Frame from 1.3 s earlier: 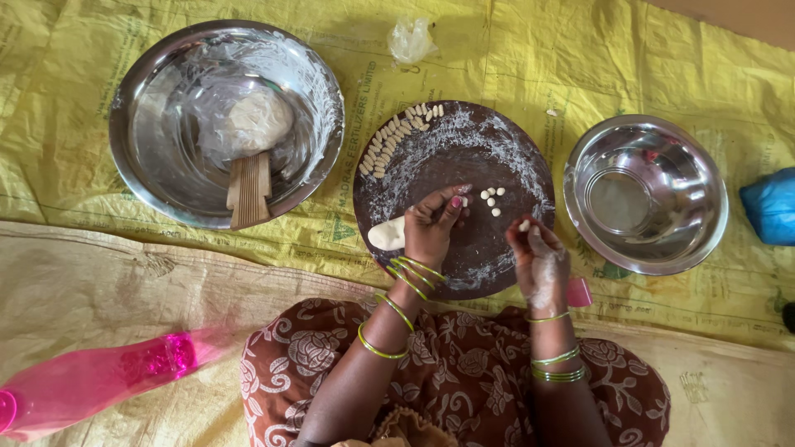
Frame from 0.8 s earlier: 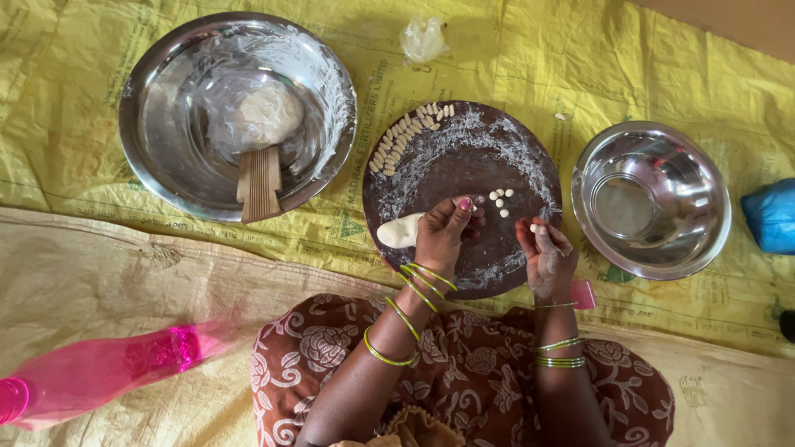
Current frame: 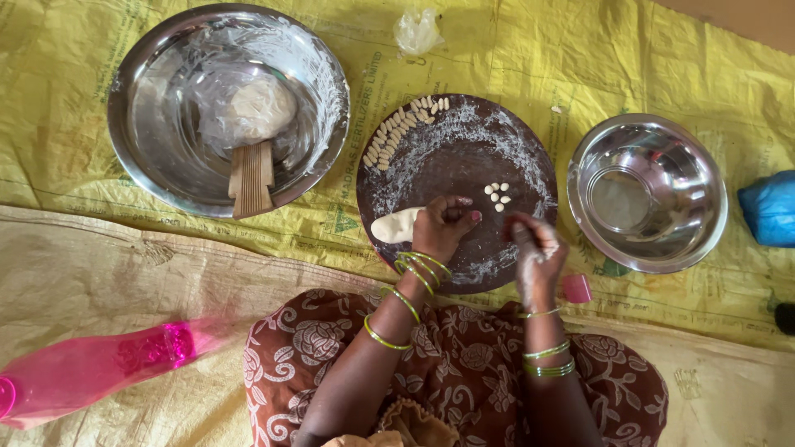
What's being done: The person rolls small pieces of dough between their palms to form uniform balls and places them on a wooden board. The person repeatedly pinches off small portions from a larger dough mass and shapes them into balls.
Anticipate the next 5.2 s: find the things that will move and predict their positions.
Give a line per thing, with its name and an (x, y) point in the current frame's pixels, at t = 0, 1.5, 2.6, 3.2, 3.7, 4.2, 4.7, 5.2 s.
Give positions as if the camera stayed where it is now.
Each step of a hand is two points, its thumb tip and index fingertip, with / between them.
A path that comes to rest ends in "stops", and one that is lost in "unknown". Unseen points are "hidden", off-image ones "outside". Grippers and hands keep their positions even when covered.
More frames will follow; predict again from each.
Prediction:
small dough ball: hidden (461, 255) hidden hidden hidden hidden (464, 264) (528, 221)
left hand: (477, 215)/(468, 204) (459, 212)/(427, 218) (444, 204)/(493, 204) (411, 195)/(457, 189) (407, 201)/(454, 191) (420, 203)/(472, 202) (409, 202)/(456, 196) (398, 201)/(443, 190)
right hand: (517, 225)/(514, 219) (455, 247)/(456, 247) (457, 273)/(468, 237) (464, 287)/(452, 255) (443, 292)/(443, 261) (464, 266)/(463, 237) (464, 272)/(467, 249) (525, 218)/(526, 212)

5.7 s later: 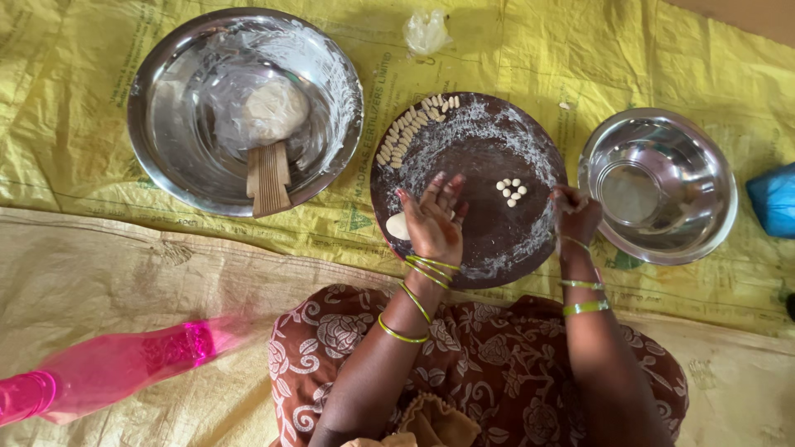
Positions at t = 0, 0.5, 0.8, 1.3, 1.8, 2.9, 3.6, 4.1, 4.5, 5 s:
left hand: (398, 188)/(442, 172) (391, 191)/(432, 176) (397, 189)/(433, 177) (443, 206)/(452, 212) (458, 204)/(441, 218) (412, 192)/(437, 182) (423, 192)/(454, 187) (422, 197)/(454, 191) (415, 191)/(443, 185) (437, 184)/(459, 181)
right hand: (556, 190)/(553, 186) (456, 233)/(458, 225) (451, 226)/(457, 213) (458, 236)/(454, 224) (456, 235)/(457, 222) (454, 273)/(459, 247) (473, 258)/(460, 228) (471, 256)/(460, 230) (463, 262)/(458, 236) (483, 243)/(483, 229)

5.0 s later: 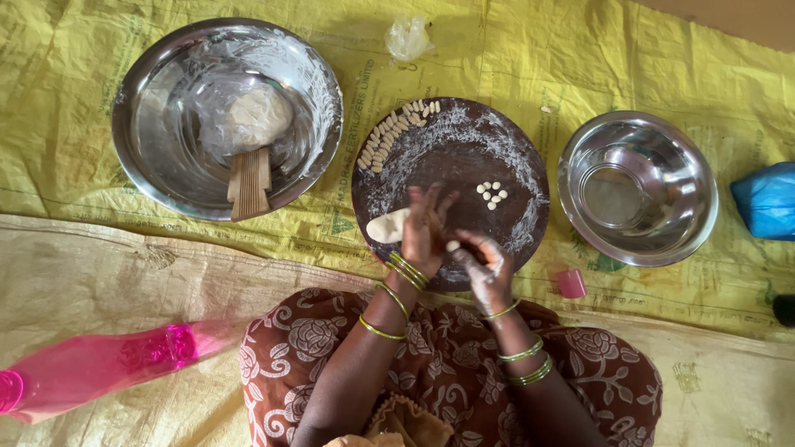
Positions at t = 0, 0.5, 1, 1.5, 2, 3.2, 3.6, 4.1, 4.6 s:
small dough ball: (452, 246) (487, 239) (481, 238) (475, 238) (545, 219) (499, 213) stops
left hand: (411, 189)/(436, 186) (487, 236)/(489, 231) (483, 225)/(484, 224) (448, 198)/(457, 199) (433, 194)/(443, 196) (439, 202)/(439, 197) (432, 207)/(408, 214) (408, 199)/(426, 228) (415, 205)/(444, 216)
right hand: (459, 248)/(459, 233) (498, 243)/(477, 235) (488, 241)/(482, 237) (483, 240)/(479, 227) (558, 218)/(536, 224) (469, 225)/(470, 222) (432, 245)/(435, 229) (438, 256)/(442, 252) (463, 246)/(460, 246)

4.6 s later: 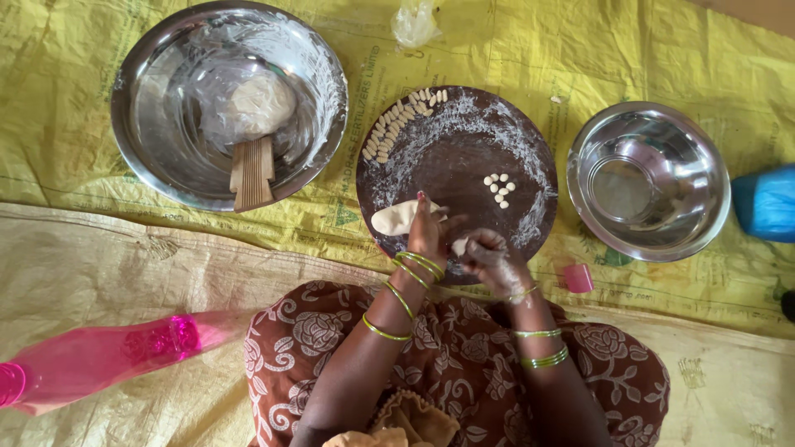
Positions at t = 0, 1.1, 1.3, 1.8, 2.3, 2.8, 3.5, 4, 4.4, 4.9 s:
small dough ball: (460, 246) hidden hidden hidden hidden (480, 239) (511, 199) stops
left hand: (419, 197)/(449, 209) (410, 191)/(461, 186) (408, 184)/(463, 186) (406, 187)/(465, 188) (439, 191)/(489, 199) (401, 184)/(448, 181) (386, 186)/(427, 176) (389, 186)/(423, 187) (420, 193)/(440, 220) (412, 196)/(427, 215)
right hand: (467, 240)/(464, 241) (438, 261)/(436, 236) (451, 245)/(447, 217) (449, 246)/(443, 236) (446, 278)/(455, 226) (480, 231)/(479, 222) (540, 206)/(539, 205) (435, 240)/(449, 223) (445, 240)/(446, 226) (445, 243)/(441, 222)

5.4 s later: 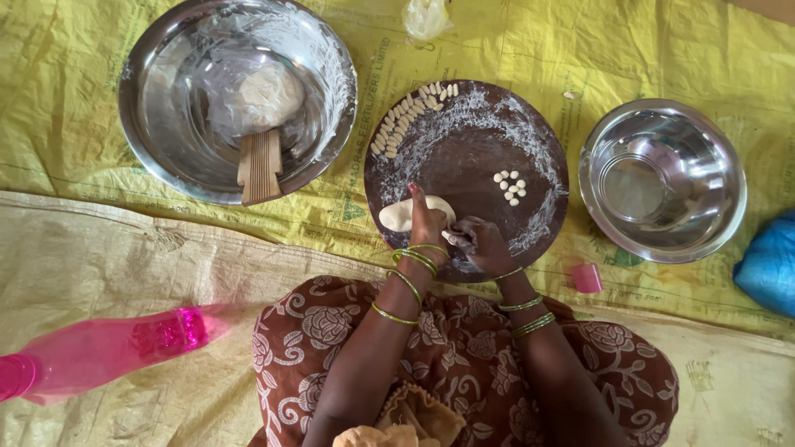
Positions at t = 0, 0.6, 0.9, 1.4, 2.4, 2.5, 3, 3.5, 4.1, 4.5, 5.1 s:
small dough ball: (450, 236) (505, 204) (480, 234) hidden hidden hidden (458, 236) (456, 253) (510, 243) (503, 242) (499, 239)
left hand: (412, 182)/(441, 213) (415, 185)/(429, 201) (428, 180)/(477, 192) (416, 176)/(476, 178) (425, 190)/(470, 192) (418, 188)/(456, 188) (411, 188)/(465, 185) (417, 187)/(466, 177) (504, 243)/(516, 232) (504, 242)/(509, 233) (472, 192)/(482, 186)
right hand: (451, 235)/(451, 230) (514, 210)/(511, 208) (487, 236)/(487, 233) (459, 257)/(453, 243) (457, 256)/(472, 216) (447, 261)/(459, 222) (475, 249)/(468, 219) (459, 255)/(457, 244) (527, 245)/(512, 237) (513, 243)/(507, 238) (506, 239)/(503, 227)

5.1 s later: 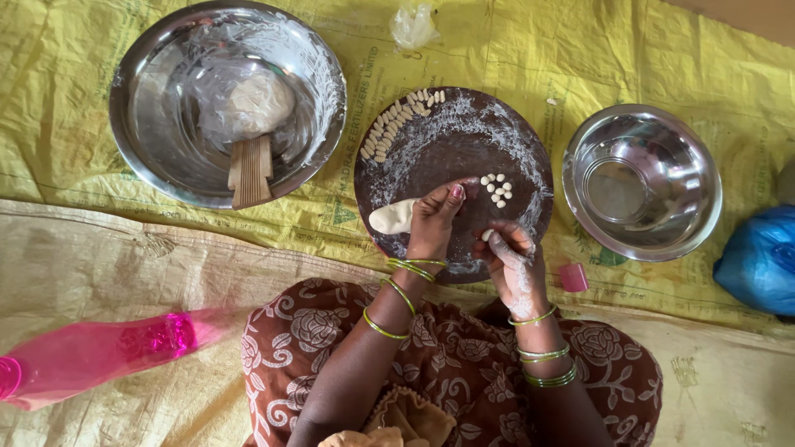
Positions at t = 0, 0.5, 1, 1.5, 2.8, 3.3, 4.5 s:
small dough ball: (487, 235) (566, 188) (535, 202) (509, 161) stops
left hand: (461, 189)/(470, 184) (448, 183)/(463, 190) (447, 182)/(460, 183) (463, 195)/(471, 187) (457, 197)/(459, 189) (449, 190)/(454, 191) (432, 203)/(431, 211)
right hand: (494, 236)/(491, 224) (569, 186)/(558, 194) (534, 200)/(538, 199) (502, 200)/(508, 188) (483, 220)/(504, 186) (482, 221)/(502, 189) (449, 235)/(449, 222)

